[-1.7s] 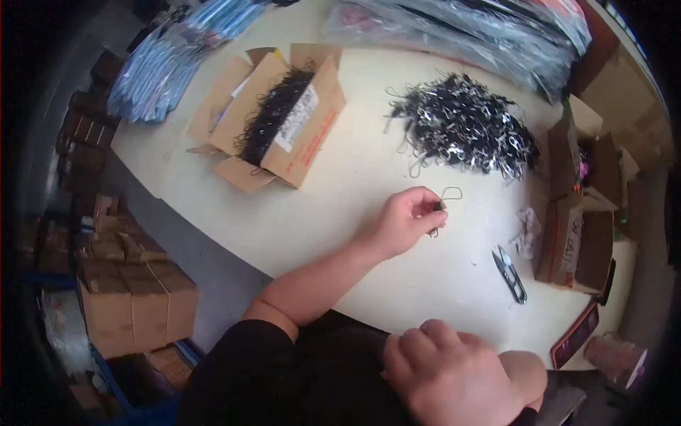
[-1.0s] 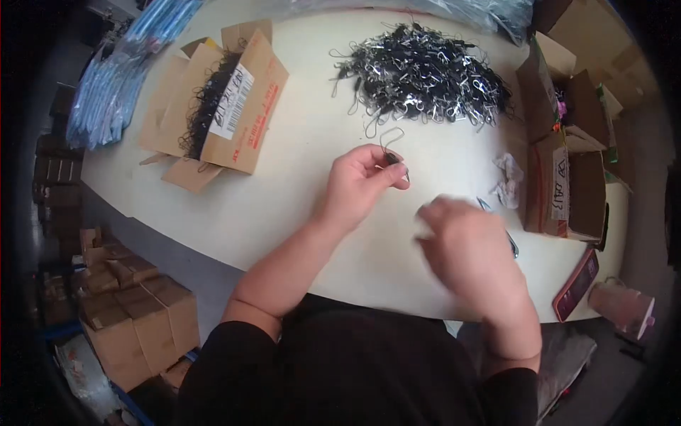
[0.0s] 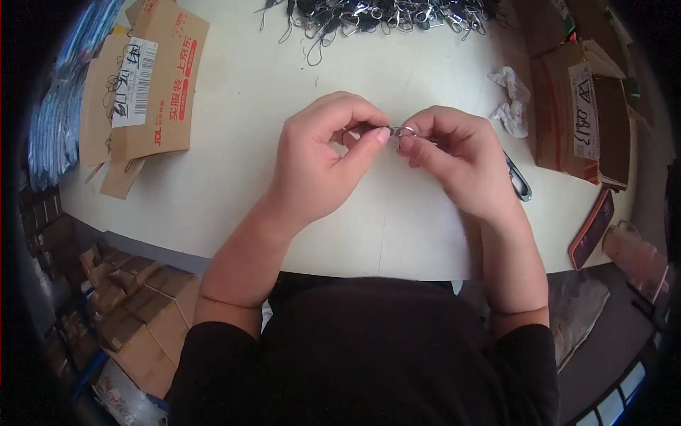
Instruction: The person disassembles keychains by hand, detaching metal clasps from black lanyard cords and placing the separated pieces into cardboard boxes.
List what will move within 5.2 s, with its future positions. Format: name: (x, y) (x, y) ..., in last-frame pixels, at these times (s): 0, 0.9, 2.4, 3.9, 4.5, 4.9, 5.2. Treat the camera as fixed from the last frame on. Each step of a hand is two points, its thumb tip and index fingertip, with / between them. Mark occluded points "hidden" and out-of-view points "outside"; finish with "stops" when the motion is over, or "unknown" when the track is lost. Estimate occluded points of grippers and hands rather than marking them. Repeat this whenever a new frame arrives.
black lanyard cord: (367, 130) hidden hidden hidden hidden (394, 142) (394, 145)
silver metal clasp: (412, 135) (422, 140) (418, 148) (427, 139) (422, 140) (424, 141) (422, 151)
left hand: (376, 134)/(381, 124) (379, 136)/(390, 131) (382, 144)/(388, 137) (389, 149)/(390, 143) (382, 145)/(386, 142) (382, 134)/(389, 131) (383, 138)/(391, 137)
right hand: (406, 143)/(404, 143) (407, 147)/(406, 146) (414, 156)/(418, 147) (410, 142)/(409, 147) (407, 144)/(406, 146) (409, 149)/(414, 150) (415, 155)/(421, 149)

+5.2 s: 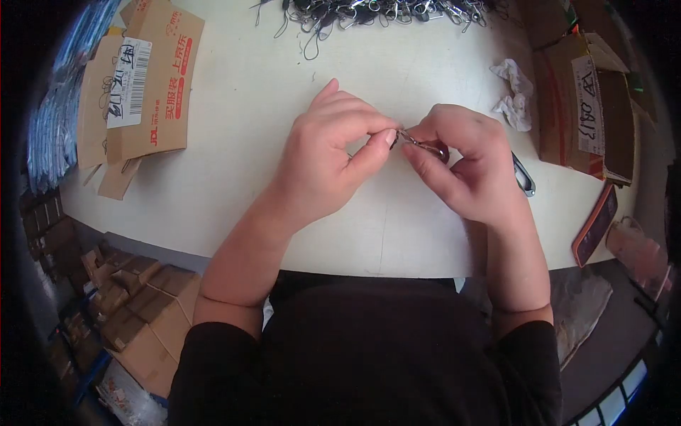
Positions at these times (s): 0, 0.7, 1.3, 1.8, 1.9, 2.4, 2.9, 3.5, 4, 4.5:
black lanyard cord: (394, 140) (394, 133) (371, 128) (370, 128) (370, 129) (376, 126) (394, 124) (383, 122) (347, 108) hidden
silver metal clasp: (422, 145) (430, 135) (418, 129) (416, 134) (416, 135) (423, 133) (427, 123) (423, 121) (434, 130) (479, 112)
left hand: (382, 132)/(390, 132) (390, 140)/(403, 113) (381, 133)/(390, 120) (380, 132)/(387, 121) (380, 135)/(385, 122) (388, 134)/(392, 111) (388, 136)/(392, 119) (395, 132)/(400, 108) (334, 87)/(340, 76) (318, 49)/(333, 52)
right hand: (416, 150)/(422, 143) (412, 139)/(416, 138) (409, 138)/(411, 129) (411, 142)/(411, 135) (409, 143)/(409, 136) (413, 140)/(414, 135) (413, 136)/(409, 120) (414, 131)/(413, 119) (425, 142)/(421, 134) (488, 82)/(463, 84)

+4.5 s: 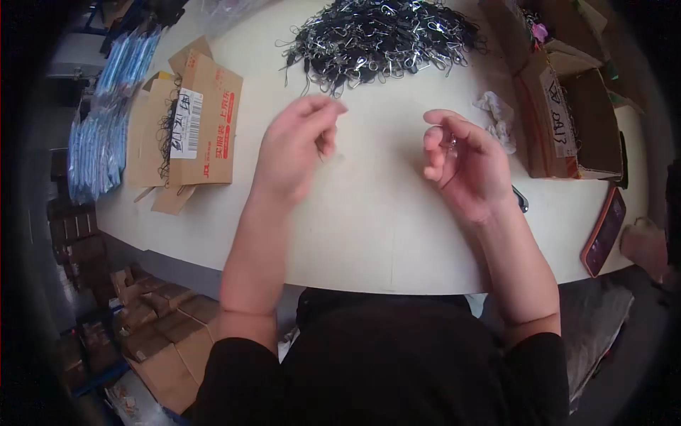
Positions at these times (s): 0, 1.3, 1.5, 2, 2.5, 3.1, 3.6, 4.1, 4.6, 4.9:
black lanyard cord: hidden (377, 183) (370, 187) (390, 169) (386, 170) (381, 175) (381, 172) (384, 167) (393, 170) (389, 174)
silver metal clasp: hidden (397, 172) (400, 170) (406, 153) (405, 155) (397, 171) (400, 171) (406, 168) stops
left hand: (328, 111)/(340, 111) (381, 154)/(389, 157) (380, 155)/(387, 155) (389, 173)/(392, 160) (392, 176)/(389, 173) (393, 181)/(382, 177) (385, 176)/(387, 170) (383, 172)/(386, 161) (378, 173)/(389, 158) (383, 176)/(388, 163)
right hand: (455, 118)/(432, 123) (404, 156)/(400, 151) (392, 177)/(393, 164) (406, 157)/(406, 158) (404, 158)/(406, 161) (399, 166)/(394, 179) (402, 165)/(397, 176) (400, 167)/(399, 174) (401, 168)/(400, 175) (401, 172)/(401, 178)

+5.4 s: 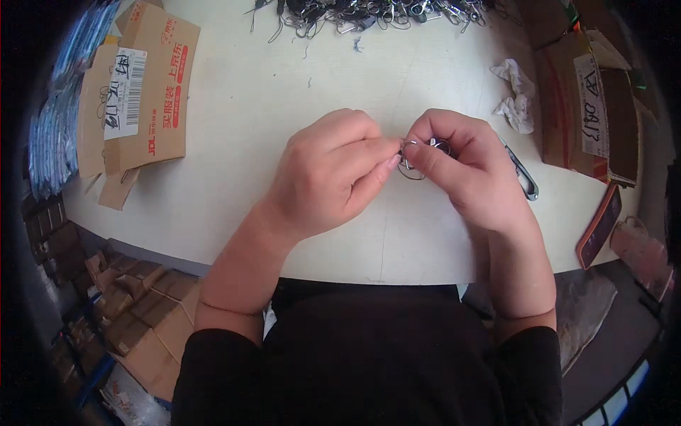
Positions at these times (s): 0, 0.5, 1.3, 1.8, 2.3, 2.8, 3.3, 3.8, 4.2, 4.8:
black lanyard cord: (405, 166) (393, 156) (397, 155) (400, 154) (401, 152) (378, 132) (318, 113) hidden hidden hidden
silver metal clasp: (420, 147) (414, 145) (416, 144) (410, 135) (412, 132) (414, 138) (470, 141) hidden hidden hidden
left hand: (385, 154)/(396, 146) (380, 146)/(379, 141) (385, 144)/(394, 124) (388, 140)/(382, 129) (387, 141)/(385, 126) (384, 139)/(377, 131) (277, 77)/(298, 74) (262, 9)/(257, 8) (276, 2)/(269, 4) outside
right hand: (410, 152)/(411, 158) (407, 156)/(413, 153) (409, 153)/(416, 141) (410, 141)/(410, 131) (413, 138)/(415, 130) (413, 146)/(415, 138) (470, 105)/(457, 122) (472, 91)/(464, 112) (466, 97)/(451, 109) (462, 101)/(439, 110)

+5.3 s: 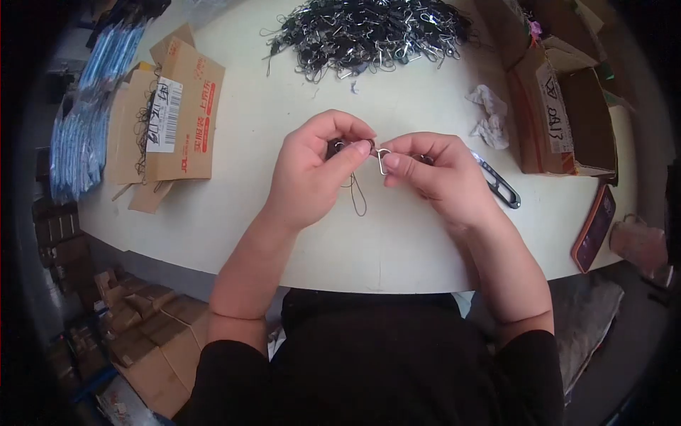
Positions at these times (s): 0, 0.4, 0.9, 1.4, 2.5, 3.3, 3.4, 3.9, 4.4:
black lanyard cord: (360, 155) (365, 158) (373, 178) (379, 178) (372, 171) (375, 193) (375, 192) (381, 156) (387, 138)
silver metal clasp: (385, 160) (391, 160) (393, 161) (393, 160) (393, 160) (399, 155) (398, 158) (401, 154) (394, 157)
left hand: (365, 144)/(370, 137) (359, 162)/(368, 145) (372, 164)/(381, 155) (372, 166)/(375, 156) (372, 165)/(384, 145) (375, 176)/(385, 160) (374, 176)/(380, 162) (375, 163)/(376, 143) (372, 164)/(377, 153)
right hand: (386, 159)/(377, 157) (389, 160)/(385, 167) (390, 159)/(387, 166) (389, 159)/(386, 165) (390, 166)/(389, 159) (391, 159)/(393, 151) (392, 161)/(394, 158) stops

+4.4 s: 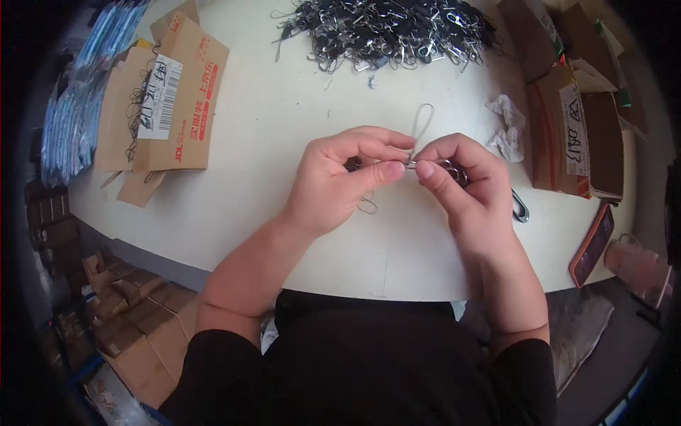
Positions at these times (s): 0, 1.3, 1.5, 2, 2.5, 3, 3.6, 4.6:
black lanyard cord: hidden hidden (282, 32) (424, 186) (404, 175) (393, 160) (386, 173) (403, 176)
silver metal clasp: hidden hidden (293, 12) (422, 167) (417, 139) (406, 140) (402, 170) (425, 173)
left hand: (394, 170)/(401, 159) (305, 13)/(300, 17) outside/(292, 4) (428, 143)/(422, 135) (377, 139)/(365, 138) (387, 166)/(384, 153) (373, 166)/(387, 176) (393, 182)/(415, 154)
right hand: (420, 166)/(422, 167) (477, 121)/(471, 139) (474, 121)/(463, 136) (441, 158)/(419, 142) (414, 164)/(397, 156) (412, 164)/(388, 160) (400, 190)/(402, 162) (424, 174)/(413, 178)

